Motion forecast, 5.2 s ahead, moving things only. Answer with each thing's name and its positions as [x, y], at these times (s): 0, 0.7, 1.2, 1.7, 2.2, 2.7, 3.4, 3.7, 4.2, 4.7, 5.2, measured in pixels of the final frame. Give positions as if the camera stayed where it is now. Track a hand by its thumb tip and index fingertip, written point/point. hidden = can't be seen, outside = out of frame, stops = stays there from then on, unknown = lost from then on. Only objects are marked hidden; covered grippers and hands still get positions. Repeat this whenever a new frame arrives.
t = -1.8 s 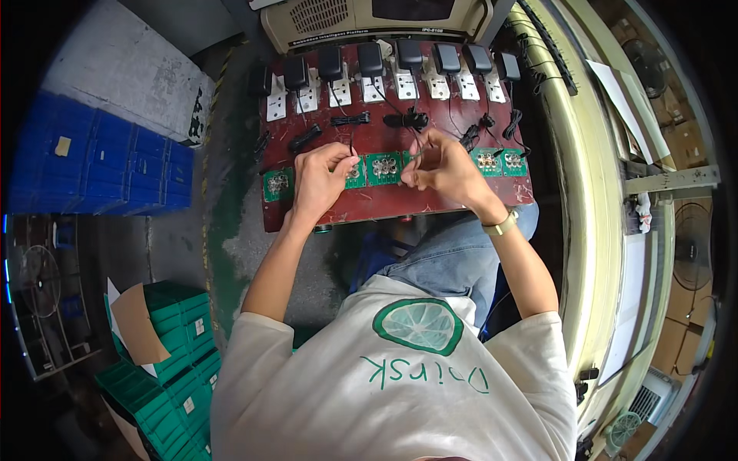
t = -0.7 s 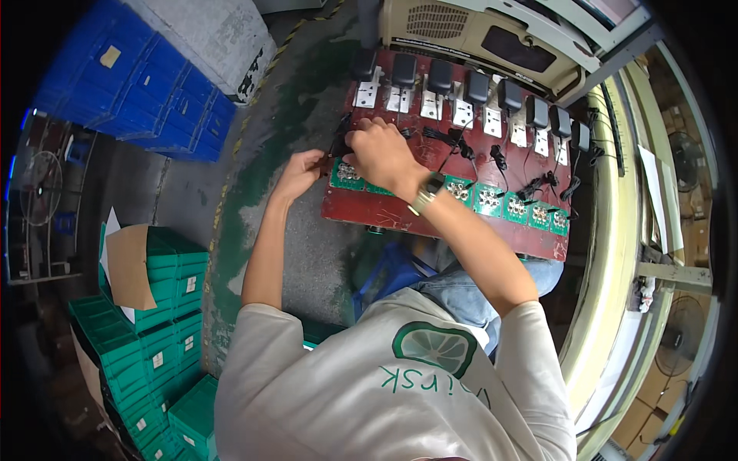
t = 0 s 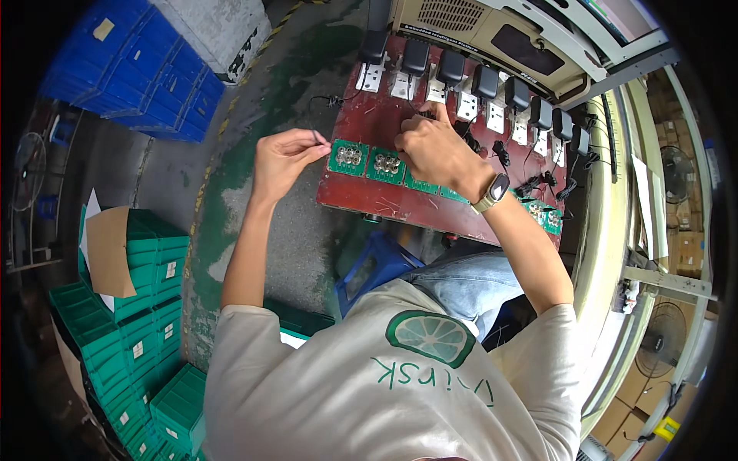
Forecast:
black power adapter: [517, 95] [517, 95] [517, 95] [517, 95] [517, 95] [517, 95] [517, 95] [491, 84] [481, 79] [618, 300] [576, 357]
black power adapter: [542, 113] [542, 113] [542, 113] [542, 113] [542, 113] [542, 113] [542, 113] [515, 102] [512, 93] [616, 336] [570, 381]
black power adapter: [563, 126] [563, 126] [563, 126] [563, 126] [563, 126] [563, 126] [563, 126] [559, 122] [579, 94] [606, 377] [560, 398]
black power adapter: [580, 141] [580, 141] [580, 141] [580, 141] [580, 141] [580, 141] [580, 141] [584, 136] [620, 252] [618, 372] [577, 401]
left hand: [325, 149]/[321, 145] [353, 156]/[350, 147] [359, 221]/[351, 220] [480, 197]/[483, 187] [526, 165]/[523, 164] [521, 208]/[522, 200] [558, 136]/[537, 117] [531, 115]/[497, 98] [523, 106]/[494, 101] [614, 350]/[614, 322] [598, 319]/[605, 307]
right hand: [409, 154]/[413, 156] [400, 184]/[392, 163] [453, 315]/[456, 301] [517, 203]/[521, 199] [549, 182]/[552, 183] [553, 223]/[556, 220] [579, 207]/[583, 209] [557, 126]/[576, 136] [567, 88]/[572, 110] [609, 376]/[599, 366] [579, 402]/[575, 410]

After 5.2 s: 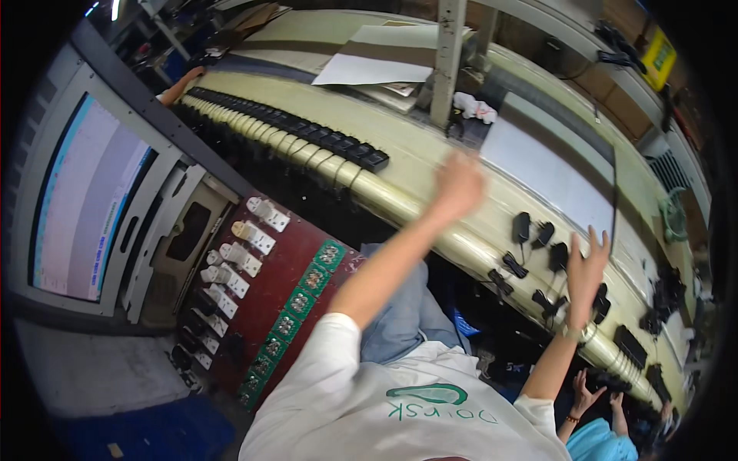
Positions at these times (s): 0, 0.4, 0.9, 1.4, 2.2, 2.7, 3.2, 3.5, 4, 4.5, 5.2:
black power adapter: [559, 255] [576, 267] stops
black power adapter: hidden [345, 144] [428, 184] [445, 197] [328, 381] [333, 422] [298, 358] [316, 350] [297, 355] [204, 274] [205, 268]
black power adapter: hidden [359, 150] [449, 196] [460, 199] [349, 377] [354, 423] [303, 339] [320, 329] [299, 332] [207, 262] [225, 256]
black power adapter: hidden [372, 157] [461, 209] [485, 197] [449, 364] [466, 411] [288, 237] [234, 224] [232, 231] [238, 231] [238, 231]
black power adapter: hidden [385, 163] [477, 220] [472, 184] [451, 344] [476, 379] [296, 232] [233, 215] [248, 212] [267, 209] [278, 185]
left hand: [479, 177]/[471, 159] [348, 148]/[336, 142] [443, 198]/[418, 173] [471, 195]/[465, 191] [360, 396]/[354, 364] [351, 434]/[356, 410] [310, 344]/[293, 320] [330, 337]/[307, 316] [312, 338]/[288, 323] [215, 262]/[205, 260] [221, 255]/[200, 256]
right hand: [572, 235]/[586, 231] [571, 273]/[565, 257] [510, 225]/[517, 216] [476, 199]/[489, 191] [460, 382]/[444, 333] [488, 405]/[463, 398] [306, 238]/[302, 218] [249, 218]/[250, 204] [248, 220]/[245, 208] [269, 205]/[272, 192] [286, 198]/[279, 164]

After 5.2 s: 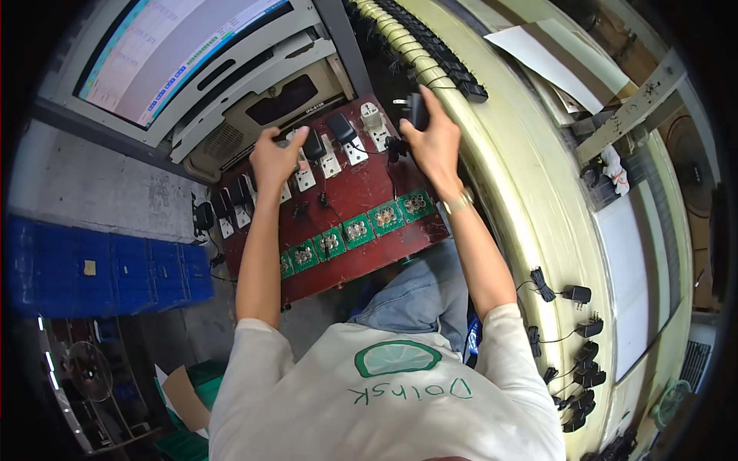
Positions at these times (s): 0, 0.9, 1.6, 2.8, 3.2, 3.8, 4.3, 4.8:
black power adapter: [416, 112] [369, 108] [374, 114] stops
left hand: [306, 139]/[283, 128] [282, 141]/[269, 139] [292, 139]/[283, 135] [402, 175]/[398, 163] [384, 162]/[374, 150] [400, 183]/[392, 162] [389, 191]/[382, 166] [367, 205]/[348, 174]
right hand: [410, 127]/[423, 91] [378, 121]/[372, 97] [410, 158]/[408, 146] [404, 211]/[393, 194] [425, 149]/[421, 125] [431, 143]/[427, 133] [446, 190]/[443, 189] [428, 181]/[431, 186]

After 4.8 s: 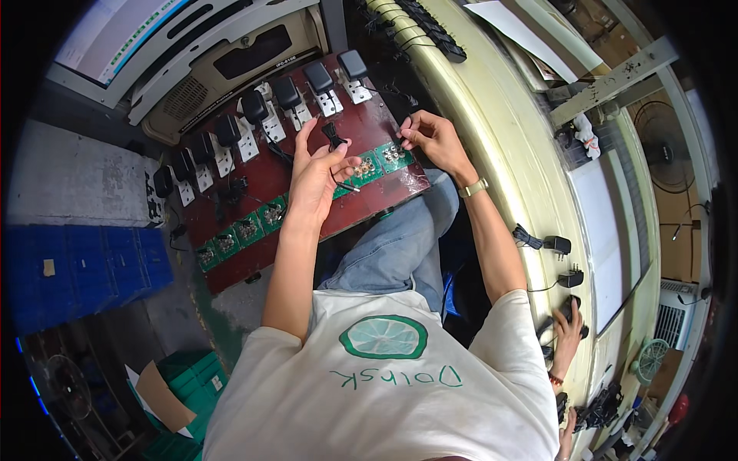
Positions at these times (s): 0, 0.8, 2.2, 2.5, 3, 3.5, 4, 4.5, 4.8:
left hand: [344, 154]/[322, 125] [378, 157]/[383, 137] [303, 215]/[301, 204] [302, 196]/[299, 190] [308, 194]/[303, 184] [303, 261]/[302, 254] [230, 277]/[229, 269] [262, 220]/[259, 213] [221, 212]/[213, 208]
right hand: [405, 133]/[408, 137] [386, 171]/[388, 163] [336, 187]/[345, 182] [343, 178]/[346, 171] [344, 172]/[344, 167] [348, 180]/[344, 169] [393, 216]/[407, 212] [283, 203]/[281, 193] [241, 206]/[240, 197]

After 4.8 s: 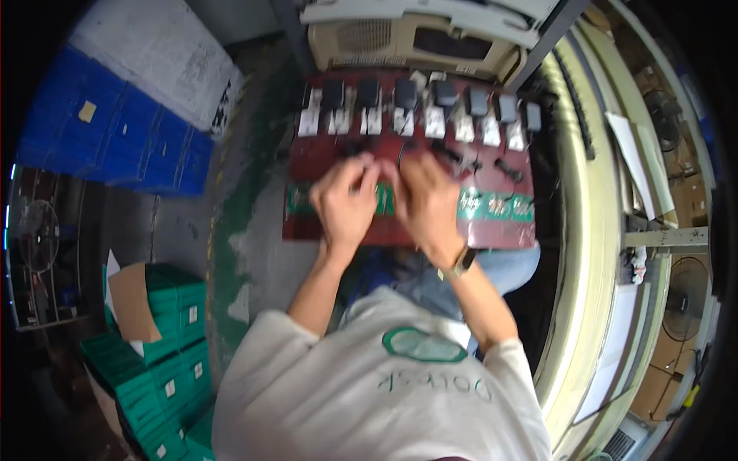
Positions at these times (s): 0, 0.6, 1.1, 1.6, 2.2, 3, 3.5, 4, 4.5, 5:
black power adapter: [296, 96] [296, 96] [296, 96] [314, 97] [303, 56] [521, 323] [559, 408] [559, 408] [559, 408] hidden
black power adapter: [332, 93] [332, 93] [332, 93] [340, 101] [325, 58] hidden hidden hidden hidden hidden
black power adapter: [368, 92] [368, 92] [368, 92] [362, 109] [356, 63] hidden hidden hidden hidden hidden
black power adapter: hidden hidden hidden hidden hidden hidden [564, 106] [579, 281] [536, 331] [347, 319]
black power adapter: hidden hidden hidden hidden hidden hidden [574, 124] [579, 302] [545, 363] [374, 346]
black power adapter: hidden hidden hidden hidden hidden hidden [564, 128] [582, 319] [536, 374] [435, 386]
black power adapter: hidden hidden hidden hidden hidden hidden [561, 138] [584, 328] [551, 376] [453, 368]
left hand: [372, 166]/[367, 157] [310, 198]/[311, 184] [300, 173]/[289, 182] [332, 119]/[343, 75] [317, 79]/[323, 33] [547, 418]/[566, 417] [571, 120]/[563, 100] [574, 296]/[585, 263] [514, 362]/[550, 346] [354, 352]/[375, 320]
right hand: [396, 174]/[398, 165] [345, 192]/[350, 187] [329, 132]/[339, 131] [372, 125]/[356, 85] [361, 85]/[344, 43] [531, 443]/[555, 436] [572, 342]/[582, 334] [584, 314]/[593, 330] [520, 382]/[556, 361] [448, 393]/[445, 368]

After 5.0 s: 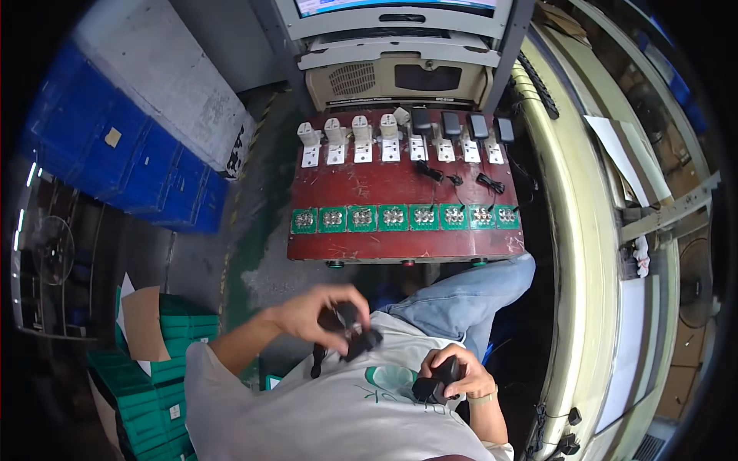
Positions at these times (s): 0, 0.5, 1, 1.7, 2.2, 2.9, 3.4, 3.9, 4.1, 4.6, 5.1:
black power adapter: [338, 319] [311, 110] [319, 112] [277, 131] [300, 130] stops
black power adapter: [362, 342] [320, 130] [328, 132] stops
black power adapter: [429, 390] [418, 370] [404, 302] [374, 187] [356, 125] stops
black power adapter: [447, 371] [444, 363] [432, 297] [360, 106] [384, 97] [394, 109] [386, 117] [385, 120] [390, 114] [384, 122] [384, 122]
left hand: [345, 352]/[363, 320] [317, 125]/[311, 111] [335, 129]/[327, 115] [288, 145]/[280, 121] [305, 149]/[302, 119] [307, 149]/[302, 116] [302, 150]/[298, 119] [306, 150]/[298, 120] [307, 141]/[300, 110] [361, 146]/[352, 114] [347, 168]/[354, 168]
right hand: [445, 398]/[439, 371] [427, 385]/[425, 358] [406, 317]/[409, 288] [364, 115]/[366, 108] [375, 103]/[395, 85] [400, 119]/[389, 101] [384, 131]/[381, 113] [383, 134]/[382, 115] [384, 137]/[381, 115] [407, 147]/[410, 114] [393, 165]/[392, 161]

